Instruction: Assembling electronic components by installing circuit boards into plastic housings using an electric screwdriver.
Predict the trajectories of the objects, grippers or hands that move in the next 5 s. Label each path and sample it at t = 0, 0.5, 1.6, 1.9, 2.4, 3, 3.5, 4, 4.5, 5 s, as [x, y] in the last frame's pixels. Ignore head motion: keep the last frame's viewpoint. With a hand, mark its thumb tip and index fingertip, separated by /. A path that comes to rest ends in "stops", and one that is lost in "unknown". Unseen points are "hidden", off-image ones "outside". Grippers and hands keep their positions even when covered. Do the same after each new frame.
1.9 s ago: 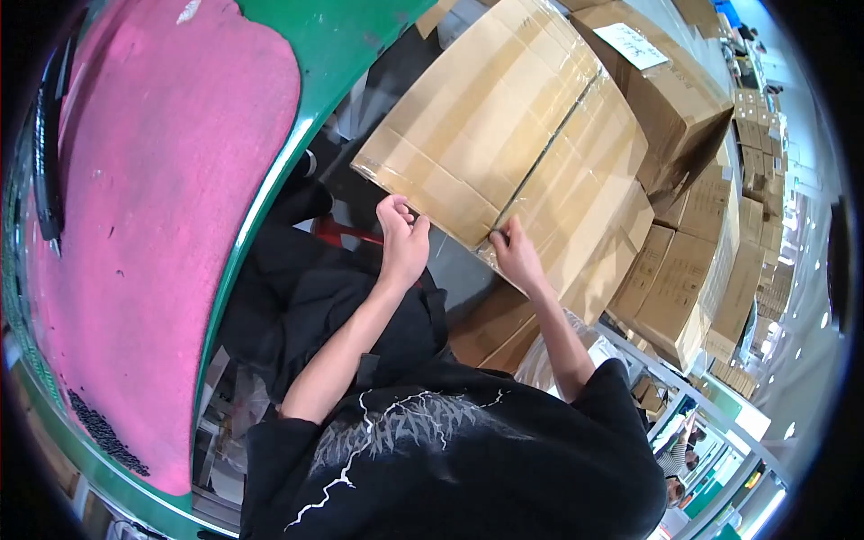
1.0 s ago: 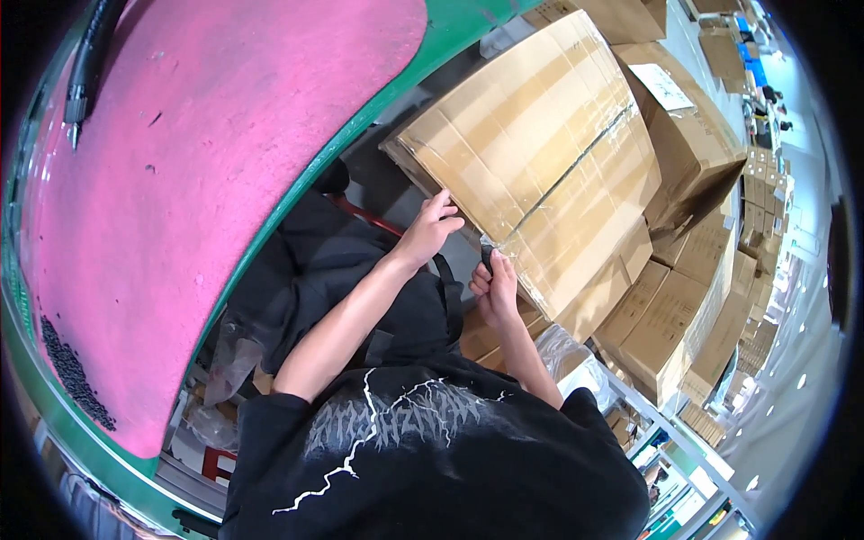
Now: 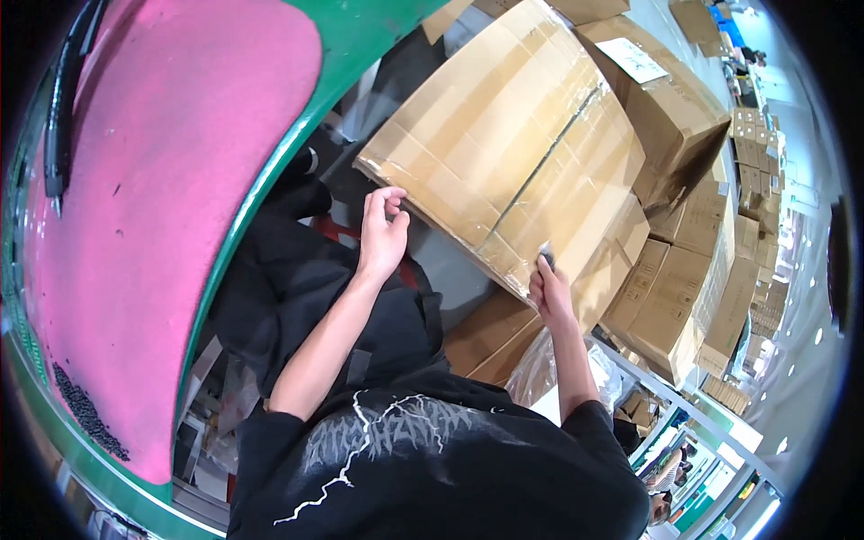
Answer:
large taped cardboard box: [510, 155] [507, 160] [505, 161] [509, 162] [505, 168] [503, 172] [511, 172] [534, 187] [534, 179] [550, 183]
small black-wrapped cutter blade: [547, 256] [522, 201] [630, 118] [622, 101] [614, 96] [611, 88] [622, 142] [632, 264] [475, 272] [459, 264]
left hand: [402, 215]/[397, 192] [453, 187]/[453, 141] [510, 247]/[495, 233] [511, 260]/[492, 261] [514, 259]/[504, 255] [518, 262]/[508, 251] [511, 249]/[512, 238] [496, 252]/[493, 252] [497, 243]/[509, 232] [479, 244]/[488, 232]
right hand: [541, 256]/[532, 268] [526, 208]/[523, 196] [628, 112]/[624, 124] [622, 102]/[626, 91] [624, 102]/[614, 90] [613, 93]/[612, 79] [629, 130]/[632, 128] [625, 268]/[628, 269] [480, 274]/[476, 279] [460, 258]/[455, 267]

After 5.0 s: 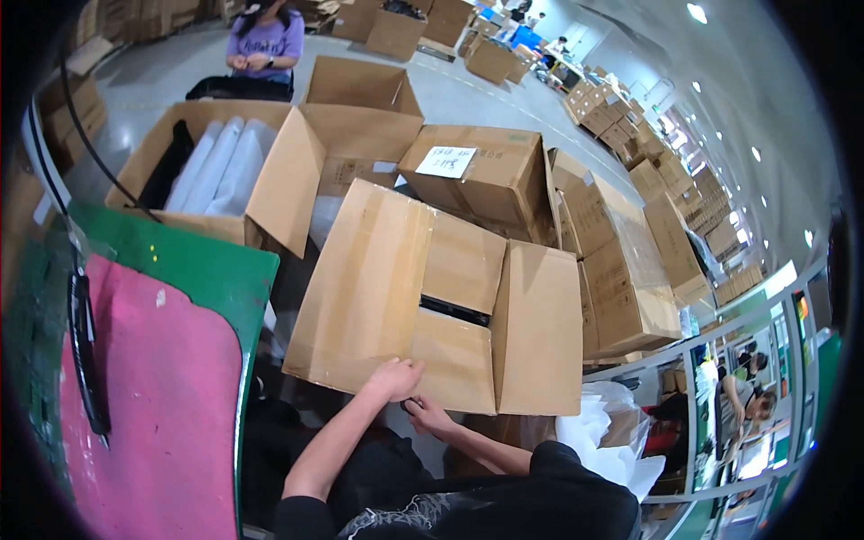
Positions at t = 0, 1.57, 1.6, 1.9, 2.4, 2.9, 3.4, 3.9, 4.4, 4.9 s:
large taped cardboard box: [439, 304] [420, 290] [422, 291] [431, 294] [448, 262] [439, 266] [418, 293] [437, 284] [475, 294] [412, 306]
small black-wrapped cutter blade: [410, 404] [431, 215] [434, 214] [443, 219] [429, 224] [463, 292] [521, 354] [544, 347] [509, 355] [477, 316]
left hand: [414, 381]/[416, 369] [422, 401]/[418, 399] [420, 401]/[417, 398] [412, 376]/[414, 369] [403, 357]/[385, 366] [321, 372]/[322, 362] [269, 362]/[263, 353] [290, 332]/[305, 341] [346, 358]/[388, 377] [290, 379]/[289, 376]
right hand: [408, 400]/[410, 408] [437, 217]/[443, 215] [436, 218]/[443, 216] [443, 218]/[448, 215] [432, 223]/[431, 220] [453, 296]/[463, 290] [519, 352]/[534, 339] [539, 345]/[552, 334] [503, 349]/[507, 345] [472, 314]/[482, 321]

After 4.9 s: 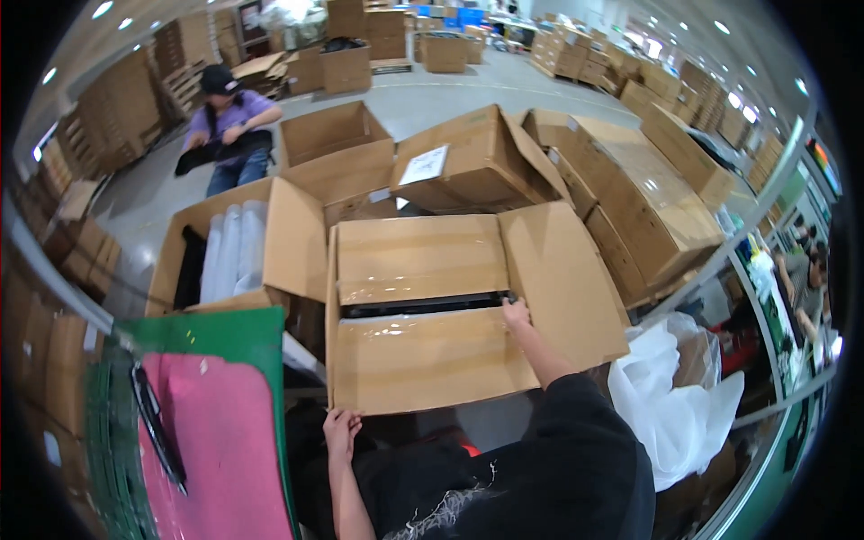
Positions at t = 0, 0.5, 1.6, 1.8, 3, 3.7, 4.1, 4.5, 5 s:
large taped cardboard box: [439, 310] [419, 319] [409, 321] [403, 342] [351, 433] stops
small black-wrapped cutter blade: [510, 298] [557, 286] [571, 328] [535, 329] [395, 315] outside hidden hidden hidden
glossy black plastic housing: hidden hidden hidden hidden hidden hidden hidden [427, 329] [358, 155]
left hand: [347, 410]/[346, 408] [321, 409]/[325, 412] [356, 389]/[333, 385] [339, 427]/[339, 421] [351, 416]/[352, 403] outside unknown
right hand: [504, 299]/[518, 302] [550, 284]/[544, 289] [569, 335]/[570, 329] [526, 340]/[528, 342] [378, 336]/[362, 319] [451, 377]/[418, 351] [431, 371]/[415, 360] [444, 352]/[415, 334] [344, 224]/[327, 200]

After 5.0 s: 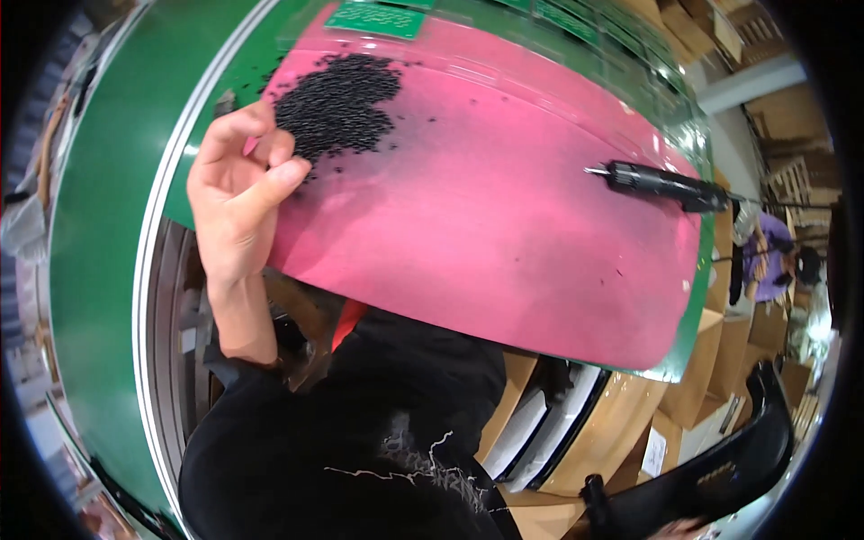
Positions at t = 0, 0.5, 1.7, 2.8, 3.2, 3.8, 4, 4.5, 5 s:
glossy black plastic housing: [709, 475] [569, 281] [543, 283] stops
green circuit board with white label: hidden [598, 18] [610, 186] [580, 267] [575, 265] stops
black electric screwdriver: [664, 186] [664, 186] [664, 186] [664, 186] [664, 186] [664, 186] [664, 186] [690, 144] [704, 268]
left hand: [308, 174]/[272, 118] [534, 180]/[565, 177] [519, 194]/[588, 114] [497, 271]/[556, 221] [494, 270]/[556, 221] [513, 158]/[536, 125] [393, 87]/[411, 63] [403, 72]/[404, 60] [547, 221]/[570, 206]
right hand: [688, 466]/[707, 460] [639, 245]/[653, 234] [643, 197]/[645, 164] [592, 313]/[618, 259] [589, 311]/[616, 258] [672, 284]/[696, 244] [742, 238]/[746, 227] [728, 124]/[705, 111] [818, 325]/[797, 240]

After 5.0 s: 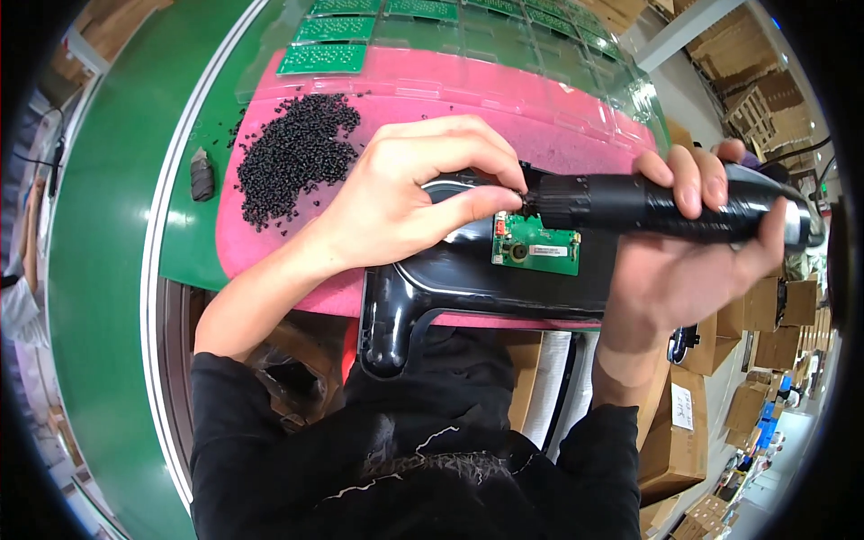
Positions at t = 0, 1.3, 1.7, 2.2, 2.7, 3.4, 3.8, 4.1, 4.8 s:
black electric screwdriver: [661, 205] [661, 288] [701, 242] [686, 216] [678, 215] [665, 248] [659, 230] [653, 212] [644, 189]
left hand: [500, 202]/[516, 183] [490, 250]/[505, 237] [516, 240]/[518, 225] [505, 241]/[507, 226] [501, 241]/[503, 229] [502, 228]/[513, 214] [503, 223]/[514, 202] [492, 215]/[501, 199] [493, 209]/[485, 193]
right hand: [786, 213]/[737, 146] [777, 347]/[746, 262] [764, 246]/[714, 200] [728, 200]/[679, 173] [729, 211]/[668, 169] [787, 303]/[749, 217] [785, 245]/[732, 169] [768, 235]/[703, 163] [703, 165]/[622, 137]

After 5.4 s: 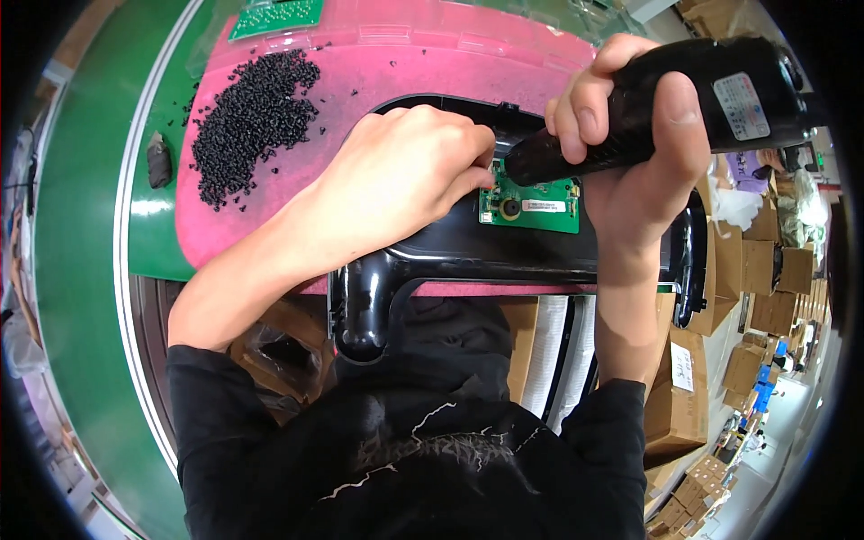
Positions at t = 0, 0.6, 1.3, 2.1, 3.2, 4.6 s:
black electric screwdriver: [655, 111] [687, 216] [679, 211] [628, 201] [674, 266] [694, 200]
left hand: [480, 175]/[469, 158] [491, 193]/[494, 183] [473, 163]/[487, 153] [487, 160]/[478, 148] [498, 215]/[509, 194] [444, 132]/[464, 124]
right hand: [696, 93]/[600, 59] [823, 274]/[783, 184] [805, 232]/[731, 143] [758, 284]/[654, 144] [786, 408]/[784, 268] [776, 216]/[699, 146]

